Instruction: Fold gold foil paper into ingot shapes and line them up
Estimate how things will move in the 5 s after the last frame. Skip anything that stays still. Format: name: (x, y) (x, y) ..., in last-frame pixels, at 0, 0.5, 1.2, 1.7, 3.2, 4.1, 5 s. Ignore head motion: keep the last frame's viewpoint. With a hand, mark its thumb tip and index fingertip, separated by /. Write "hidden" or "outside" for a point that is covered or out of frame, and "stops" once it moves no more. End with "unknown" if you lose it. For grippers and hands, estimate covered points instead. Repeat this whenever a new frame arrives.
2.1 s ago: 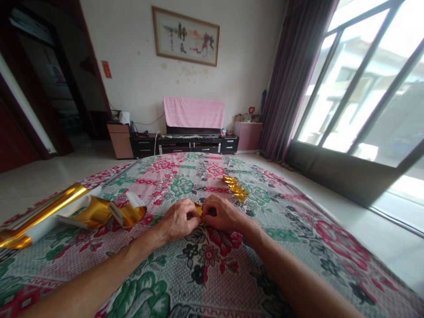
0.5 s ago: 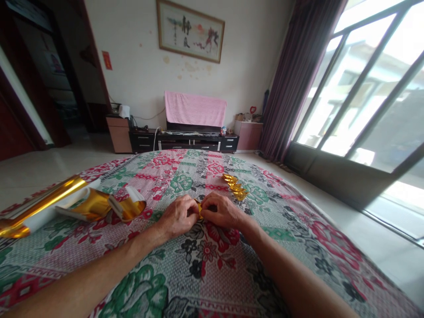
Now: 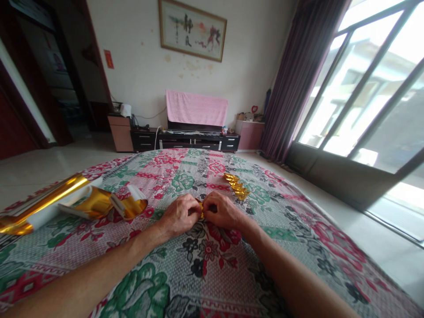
left hand: (197, 212)/(200, 215) (197, 213)/(201, 214) (197, 212)/(201, 215) (195, 212)/(200, 213) (196, 215)/(205, 218) (193, 216)/(199, 218) (191, 221)/(194, 226)

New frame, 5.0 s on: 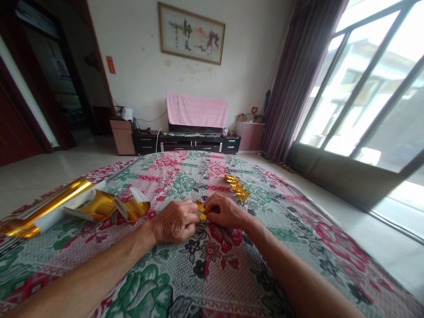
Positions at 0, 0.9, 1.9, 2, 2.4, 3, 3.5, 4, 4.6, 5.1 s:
small folded gold foil piece: (201, 213) (201, 211) (203, 211) (203, 212) (204, 215) (204, 210) (203, 209) (203, 207) (204, 206) (207, 206)
left hand: (193, 223)/(196, 228) (196, 216)/(200, 219) (200, 217)/(202, 219) (200, 216)/(202, 218) (198, 216)/(209, 209) (199, 213)/(203, 216) (198, 206)/(203, 207) (196, 204)/(202, 198) (197, 204)/(200, 202) (198, 205)/(203, 207)
right hand: (211, 214)/(206, 215) (216, 214)/(208, 217) (214, 216)/(207, 220) (214, 216)/(206, 221) (215, 217)/(207, 213) (212, 214)/(205, 216) (211, 211)/(205, 210) (212, 207)/(208, 206) (211, 205)/(211, 205) (214, 205)/(211, 207)

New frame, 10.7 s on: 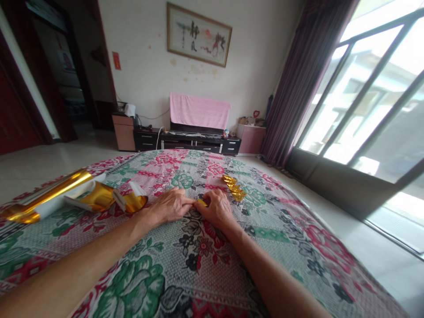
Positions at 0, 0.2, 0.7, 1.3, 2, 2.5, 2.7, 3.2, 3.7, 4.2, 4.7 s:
small folded gold foil piece: (201, 203) (199, 204) (197, 204) (199, 199) (201, 195) (199, 196) (197, 194) (198, 196) (197, 195) stops
left hand: (191, 205)/(194, 206) (191, 205)/(195, 205) (190, 204)/(197, 201) (183, 202)/(187, 193) (202, 199)/(204, 190) (198, 195)/(198, 190) stops
right hand: (197, 202)/(204, 199) (201, 202)/(203, 199) (204, 203)/(203, 202) (204, 200)/(204, 200) (205, 200)/(202, 192) (197, 199)/(197, 199) (196, 202)/(196, 199) (194, 204)/(196, 194) stops

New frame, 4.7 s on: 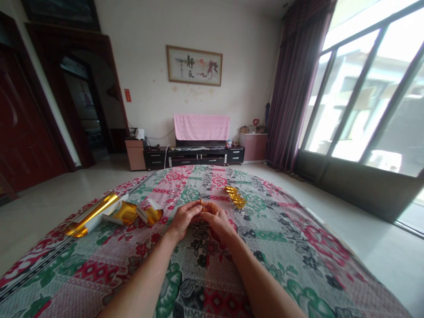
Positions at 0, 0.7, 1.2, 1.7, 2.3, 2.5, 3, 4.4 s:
right hand: (200, 214)/(200, 206) (209, 209)/(203, 206) (208, 211)/(202, 208) (209, 207)/(204, 204) stops

